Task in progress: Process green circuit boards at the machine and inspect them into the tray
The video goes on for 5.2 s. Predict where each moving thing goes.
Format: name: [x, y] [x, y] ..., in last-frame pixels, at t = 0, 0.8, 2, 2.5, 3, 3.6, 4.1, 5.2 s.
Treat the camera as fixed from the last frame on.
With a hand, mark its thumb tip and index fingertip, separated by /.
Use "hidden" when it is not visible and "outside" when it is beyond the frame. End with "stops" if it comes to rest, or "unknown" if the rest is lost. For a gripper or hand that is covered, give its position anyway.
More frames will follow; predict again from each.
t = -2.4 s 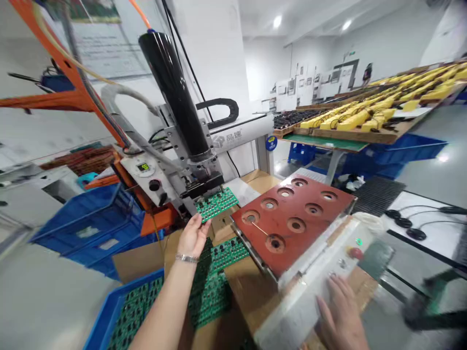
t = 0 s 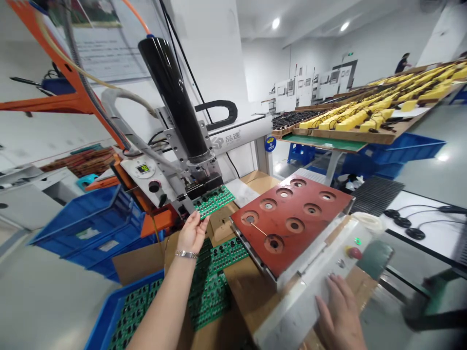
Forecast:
green circuit board: [214, 202] [194, 283] [195, 345] stops
green circuit board: [209, 300] [209, 300] [206, 304] [209, 298] [169, 282] [230, 202] [239, 196] [237, 196]
left hand: [193, 211]/[194, 208] [158, 314]/[162, 307] [193, 298]/[194, 291] [191, 293]/[193, 288] [147, 291]/[151, 284] [210, 205]/[212, 201] [219, 198]/[221, 194] [218, 199]/[219, 195]

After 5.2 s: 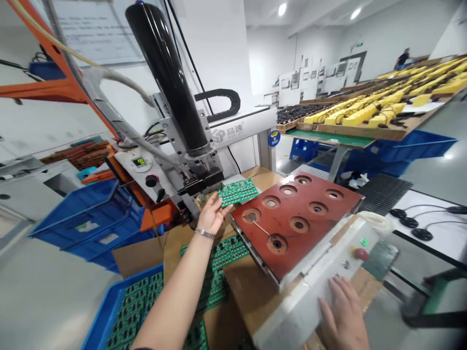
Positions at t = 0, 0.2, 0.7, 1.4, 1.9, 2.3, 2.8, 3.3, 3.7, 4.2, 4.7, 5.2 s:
green circuit board: [238, 193] [238, 191] [238, 192] [237, 190] [236, 189] [235, 191] [232, 193] [231, 195] [232, 193] [229, 190] [230, 191] [227, 193]

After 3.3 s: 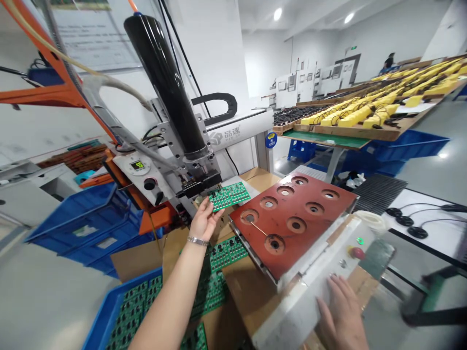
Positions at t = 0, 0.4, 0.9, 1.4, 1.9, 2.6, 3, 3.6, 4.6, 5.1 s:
green circuit board: [229, 196] [230, 195] [227, 192] [229, 192] [225, 195] [219, 199] stops
left hand: [210, 201]/[210, 197] [211, 198]/[211, 194] [208, 196]/[208, 192] [210, 196]/[211, 192] [206, 200]/[207, 197] [199, 204]/[200, 201] [200, 205]/[200, 201] [196, 205]/[198, 201] stops

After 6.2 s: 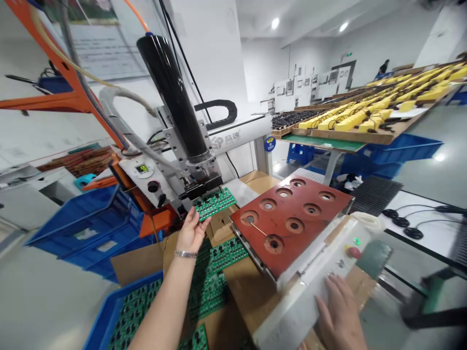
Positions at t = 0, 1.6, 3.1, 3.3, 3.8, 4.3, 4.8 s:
green circuit board: [215, 204] [212, 202] [182, 301] outside outside hidden hidden
left hand: [194, 211]/[194, 207] [192, 210]/[192, 206] [153, 331]/[146, 312] outside unknown
right hand: [317, 300]/[325, 279] [317, 300]/[326, 279] [254, 227]/[257, 216] unknown

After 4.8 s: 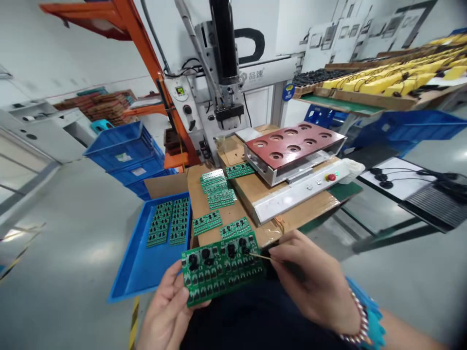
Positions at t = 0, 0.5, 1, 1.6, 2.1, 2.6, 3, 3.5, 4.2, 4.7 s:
right hand: [280, 265]/[271, 259] [280, 261]/[272, 254] [281, 266]/[272, 257] [283, 265]/[274, 252] [280, 269]/[271, 256] [284, 265]/[276, 251] [284, 263]/[275, 248] [283, 263]/[275, 246] stops

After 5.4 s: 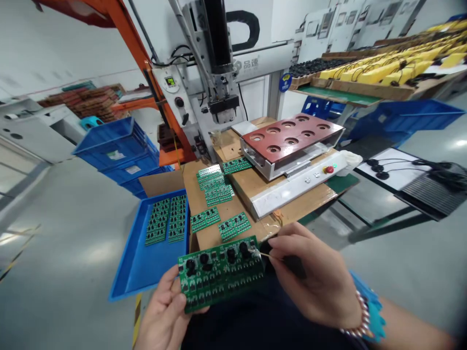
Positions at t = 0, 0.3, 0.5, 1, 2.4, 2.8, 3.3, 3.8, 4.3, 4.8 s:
thin wooden stick: [263, 254] [257, 255] [264, 252] [255, 256] [246, 256] [245, 257] [245, 256] [244, 265] [248, 256] [247, 265]
left hand: [186, 289]/[180, 265] [186, 289]/[180, 265] [186, 291]/[180, 265] [184, 293]/[179, 266] [189, 295]/[185, 266] [189, 297]/[185, 267] stops
right hand: [281, 263]/[270, 248] [280, 264]/[269, 248] [282, 262]/[271, 245] [278, 265]/[266, 249] [270, 264]/[257, 251] [269, 265]/[256, 250] [270, 264]/[258, 248] [269, 272]/[254, 254] [271, 264]/[258, 244] [271, 273]/[256, 254]

